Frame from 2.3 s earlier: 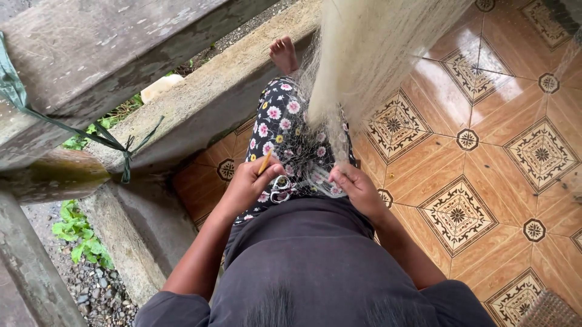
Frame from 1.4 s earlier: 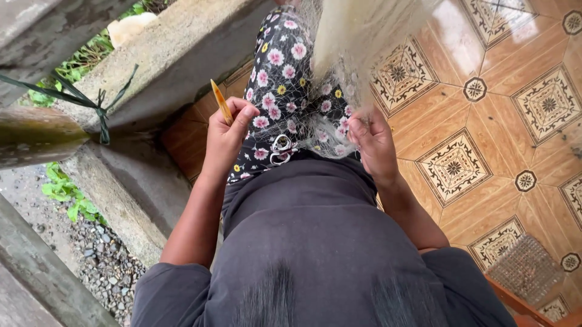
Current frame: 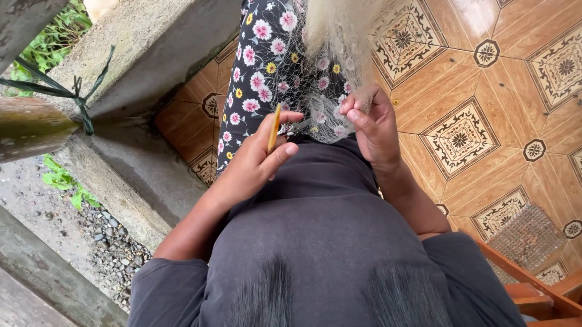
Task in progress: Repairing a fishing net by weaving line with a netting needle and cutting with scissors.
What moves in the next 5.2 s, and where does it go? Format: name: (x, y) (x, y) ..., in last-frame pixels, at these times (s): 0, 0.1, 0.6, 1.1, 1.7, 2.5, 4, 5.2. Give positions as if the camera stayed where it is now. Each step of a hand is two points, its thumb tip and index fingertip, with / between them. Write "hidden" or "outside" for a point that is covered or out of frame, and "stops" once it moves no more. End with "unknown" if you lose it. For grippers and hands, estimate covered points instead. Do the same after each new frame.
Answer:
orange netting needle: (273, 134) (277, 138) (286, 141) (318, 154) (348, 159) (317, 105) (273, 95) (274, 98)
left hand: (294, 148)/(298, 117) (300, 151)/(300, 122) (313, 135)/(317, 133) (332, 142)/(333, 141) (345, 140)/(347, 134) (334, 107)/(343, 91) (317, 111)/(313, 108) (320, 110)/(317, 105)
right hand: (348, 111)/(360, 108) (347, 112)/(358, 109) (356, 118)/(363, 112) (354, 111)/(375, 97) (351, 129)/(345, 121) (344, 138)/(346, 132) (332, 127)/(332, 118) (325, 127)/(324, 114)

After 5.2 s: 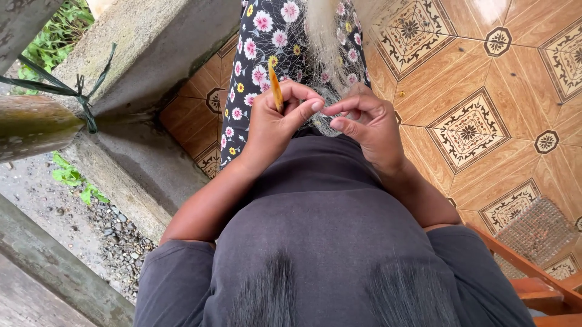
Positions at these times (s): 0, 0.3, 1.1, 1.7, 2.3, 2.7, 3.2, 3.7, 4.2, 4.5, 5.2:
orange netting needle: (276, 93) (278, 93) (276, 94) (279, 93) (275, 92) (276, 95) (269, 87) (281, 95) (267, 103) (258, 104) (257, 102)
left hand: (323, 105)/(320, 100) (324, 104)/(321, 101) (318, 98)/(324, 94) (318, 96)/(322, 92) (320, 104)/(317, 100) (319, 104)/(319, 101) (297, 89)/(312, 87) (310, 98)/(319, 99) (298, 104)/(305, 108) (287, 105)/(295, 107) (287, 104)/(298, 105)
right hand: (329, 121)/(328, 108) (322, 121)/(325, 109) (329, 115)/(331, 109) (330, 116)/(334, 110) (330, 115)/(334, 110) (333, 124)/(337, 119) (340, 110)/(342, 109) (345, 122)/(350, 121) (333, 130)/(336, 126) (328, 133)/(329, 126) (327, 128)/(329, 124)

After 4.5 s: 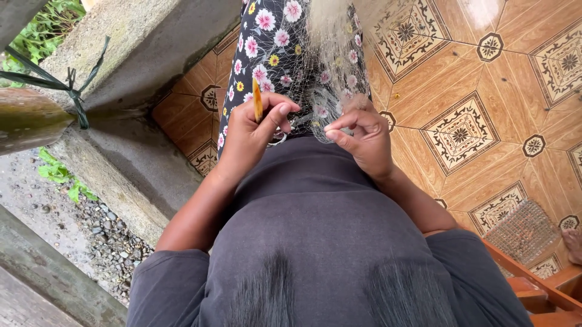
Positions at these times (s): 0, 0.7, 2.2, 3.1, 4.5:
orange netting needle: (258, 104) (258, 101) (265, 93) (169, 116) (219, 173)
white fishing net: (336, 50) (335, 49) (337, 51) (339, 40) (351, 12)
left hand: (288, 105)/(296, 107) (289, 104)/(299, 105) (289, 91)/(305, 95) (172, 104)/(208, 105) (220, 175)/(235, 156)
right hand: (327, 134)/(329, 127) (327, 129)/(329, 125) (330, 120)/(330, 120) (336, 112)/(336, 112) (348, 106)/(349, 107)

